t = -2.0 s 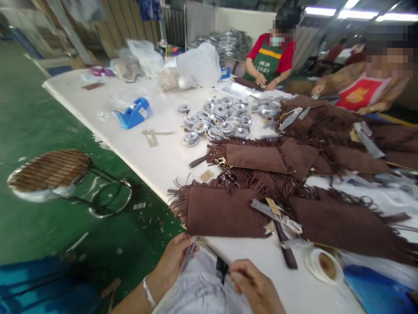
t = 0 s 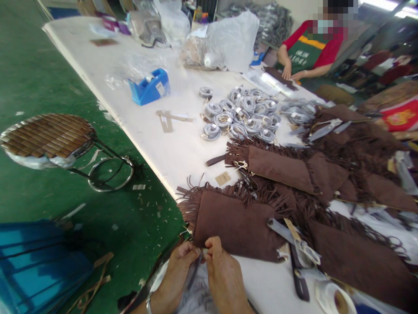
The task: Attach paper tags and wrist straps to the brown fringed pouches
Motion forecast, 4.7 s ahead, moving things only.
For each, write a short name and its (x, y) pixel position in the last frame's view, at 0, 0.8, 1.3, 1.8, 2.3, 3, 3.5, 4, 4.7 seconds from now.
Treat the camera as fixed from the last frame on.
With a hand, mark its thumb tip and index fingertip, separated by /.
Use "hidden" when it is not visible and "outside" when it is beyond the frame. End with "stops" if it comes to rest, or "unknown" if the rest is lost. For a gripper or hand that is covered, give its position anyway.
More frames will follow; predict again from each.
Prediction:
brown strap in clear plastic sleeve: (194, 272) (193, 272) (197, 274) (199, 275) (197, 277) (198, 279) (197, 281) (198, 281) (192, 284)
left hand: (200, 251)/(199, 256) (201, 254)/(200, 253) (206, 259)/(205, 255) (207, 259)/(207, 255) (203, 258)/(204, 252) (203, 261)/(201, 259) (205, 263)/(206, 256) (205, 259)/(204, 255) (195, 263)/(202, 268)
right hand: (213, 256)/(206, 249) (212, 256)/(207, 255) (215, 257)/(210, 261) (212, 258)/(210, 262) (206, 260)/(203, 262) (205, 259)/(203, 264) (205, 260)/(203, 265) (203, 259)/(203, 267) (204, 271)/(196, 265)

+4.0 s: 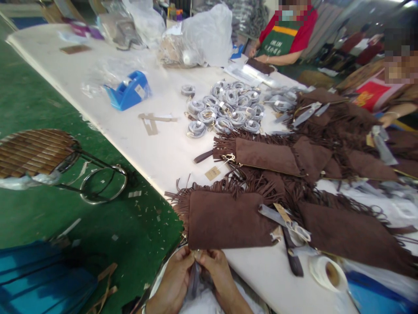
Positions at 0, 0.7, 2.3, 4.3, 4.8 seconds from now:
left hand: (199, 253)/(198, 249) (189, 258)/(198, 262) unknown
right hand: (197, 253)/(199, 261) (199, 264)/(192, 260) (230, 272)/(231, 249) unknown

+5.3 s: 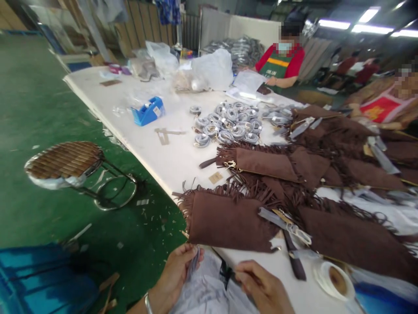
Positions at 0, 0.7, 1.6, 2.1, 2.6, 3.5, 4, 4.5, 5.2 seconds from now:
brown strap in clear plastic sleeve: (193, 263) (193, 265) (193, 265) (195, 267) (194, 269) (194, 271) (194, 268) (195, 266) (194, 249)
left hand: (199, 251)/(197, 252) (197, 253)/(195, 253) (194, 248)/(194, 255) (195, 250)/(196, 251) (199, 251)/(201, 252) (197, 251)/(196, 249) (196, 252)/(197, 251) (198, 250)/(197, 252) (203, 239)/(203, 243)
right hand: (233, 269)/(228, 272) (202, 247)/(197, 253) (203, 248)/(197, 252) (204, 245)/(196, 241) (206, 245)/(202, 242) (201, 251)/(196, 255) (201, 258)/(196, 255) (203, 258)/(195, 255) (195, 251)/(197, 256)

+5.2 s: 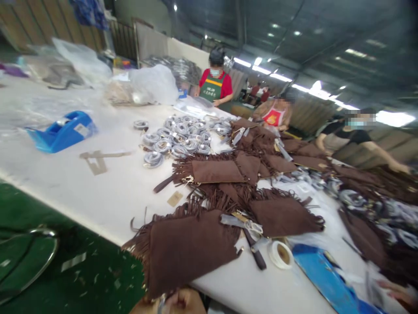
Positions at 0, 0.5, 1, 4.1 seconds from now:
brown fringed pouch: (188, 249) (188, 249) (188, 249) (225, 197)
brown strap in clear plastic sleeve: (161, 305) hidden hidden (161, 280)

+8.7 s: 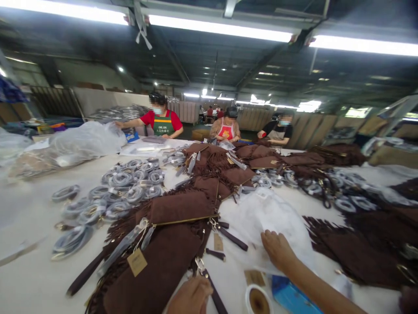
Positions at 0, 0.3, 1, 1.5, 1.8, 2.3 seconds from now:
small white tag: hidden hidden (259, 222) (263, 228) (265, 232) (266, 239)
right hand: (272, 245)/(264, 241) (277, 233)/(273, 234) (267, 240)/(259, 236) unknown

